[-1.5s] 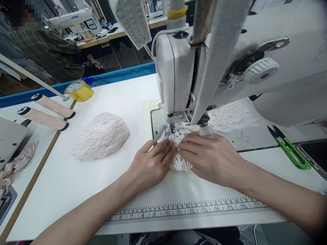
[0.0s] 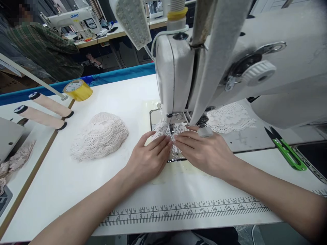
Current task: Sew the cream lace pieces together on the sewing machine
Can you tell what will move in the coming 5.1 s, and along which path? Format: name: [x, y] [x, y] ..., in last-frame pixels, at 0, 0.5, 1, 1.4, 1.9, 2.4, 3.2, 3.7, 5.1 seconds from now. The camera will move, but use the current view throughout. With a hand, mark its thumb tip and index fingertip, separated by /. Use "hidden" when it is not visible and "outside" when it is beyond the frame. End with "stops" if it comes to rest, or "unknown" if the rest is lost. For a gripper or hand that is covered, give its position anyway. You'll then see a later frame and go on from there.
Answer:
cream lace piece: [170, 131] [166, 128] [164, 126] [176, 125] [177, 123] [169, 130] [167, 130] [167, 130] [164, 124]
left hand: [169, 150]/[175, 143] [172, 154]/[175, 143] [166, 143]/[172, 136] [176, 139]/[171, 132] [171, 135]/[171, 133] [170, 148]/[173, 144] [168, 152]/[174, 144] [168, 151]/[174, 143] [171, 149]/[172, 137]
right hand: [187, 140]/[178, 143] [180, 142]/[178, 142] [188, 133]/[179, 135] [178, 130]/[181, 133] [176, 129]/[181, 129] [184, 139]/[181, 143] [188, 138]/[177, 141] [184, 142]/[177, 143] [186, 140]/[176, 139]

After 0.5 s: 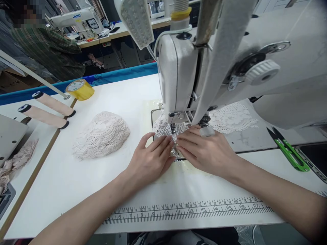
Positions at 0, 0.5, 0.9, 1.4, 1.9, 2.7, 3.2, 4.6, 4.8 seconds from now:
cream lace piece: [167, 128] [165, 126] [177, 125] [179, 123] [170, 130] [168, 130] [168, 130] [166, 124] [164, 122]
left hand: [173, 154]/[177, 143] [167, 143]/[173, 135] [177, 139]/[173, 132] [172, 135]/[172, 133] [171, 147]/[174, 144] [169, 152]/[175, 144] [169, 151]/[175, 142] [172, 149]/[174, 137] [173, 148]/[173, 135]
right hand: [181, 142]/[179, 142] [189, 133]/[181, 135] [179, 130]/[182, 132] [177, 129]/[183, 129] [185, 139]/[182, 143] [189, 138]/[178, 141] [186, 142]/[178, 143] [187, 140]/[177, 139] [187, 139]/[177, 138]

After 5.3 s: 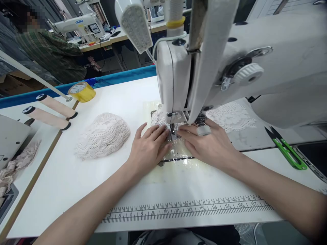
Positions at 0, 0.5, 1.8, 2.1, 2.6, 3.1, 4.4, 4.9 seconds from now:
cream lace piece: [161, 117] [159, 118] [175, 187] [173, 187] [175, 186] [174, 185] [165, 165] [165, 164]
left hand: [171, 142]/[170, 130] [161, 134]/[162, 132] [175, 178]/[175, 172] [175, 176]/[173, 173] [174, 168]/[167, 176] [176, 178]/[169, 174] [162, 150]/[162, 151] [160, 150]/[159, 153]
right hand: [187, 135]/[180, 134] [185, 135]/[177, 127] [173, 156]/[170, 148] [173, 157]/[170, 149] [173, 155]/[170, 148] [173, 153]/[170, 147] [177, 198]/[168, 197] [176, 200]/[172, 199]

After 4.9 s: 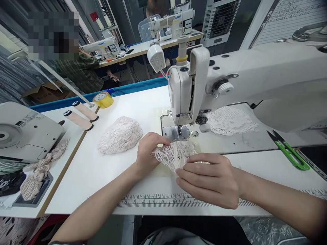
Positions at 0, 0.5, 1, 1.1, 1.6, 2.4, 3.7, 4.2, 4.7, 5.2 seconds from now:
cream lace piece: [175, 155] [174, 155] [169, 153] [169, 153] [164, 159] outside outside outside outside outside
green thread snips: [289, 150] [289, 150] [289, 150] [289, 150] [289, 150] [289, 150] [289, 150] [289, 150] [278, 146] [217, 230]
left hand: [170, 144]/[170, 146] [169, 145]/[169, 147] [169, 146]/[167, 149] [169, 146]/[167, 148] [166, 149]/[160, 154] outside outside outside [183, 239]/[187, 241] [188, 239]/outside
right hand: [183, 182]/[180, 182] [187, 183]/[180, 184] [186, 174]/[182, 177] [187, 174]/[183, 179] [177, 173]/[185, 168] outside outside/[193, 241] [224, 180]/[215, 173] [279, 155]/[268, 140] [218, 235]/[192, 216]

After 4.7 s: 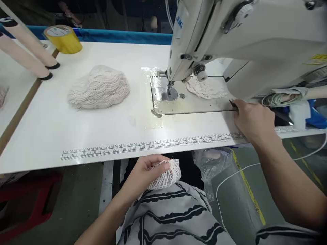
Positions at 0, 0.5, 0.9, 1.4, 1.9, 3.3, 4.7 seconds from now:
green thread snips: [236, 107] [196, 152] [194, 162] stops
right hand: [237, 110]/[232, 102] [199, 151]/[184, 141] [189, 166]/[176, 156] [189, 164]/[176, 154] [189, 165]/[175, 155] [187, 164]/[174, 154] [180, 164]/[180, 159]

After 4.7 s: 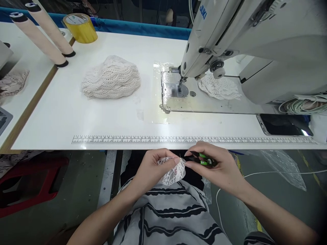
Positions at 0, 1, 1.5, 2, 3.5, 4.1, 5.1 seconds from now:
cream lace piece: [172, 171] [181, 171] [177, 174] [186, 184] [180, 167] [185, 159] [191, 162]
green thread snips: [201, 160] [207, 156] [209, 166] [212, 169] [268, 173] [219, 153] [230, 148]
left hand: [181, 157]/[181, 163] [199, 174]/[197, 181] [191, 164]/[188, 174] [199, 185]/[199, 196] [184, 174]/[180, 174] [172, 158]/[168, 169] [178, 170]/[178, 179]
right hand: [187, 161]/[187, 156] [201, 146]/[195, 149] [193, 165]/[184, 163] [196, 173]/[196, 178] [227, 179]/[219, 160] [202, 154]/[208, 164] [210, 142]/[212, 147]

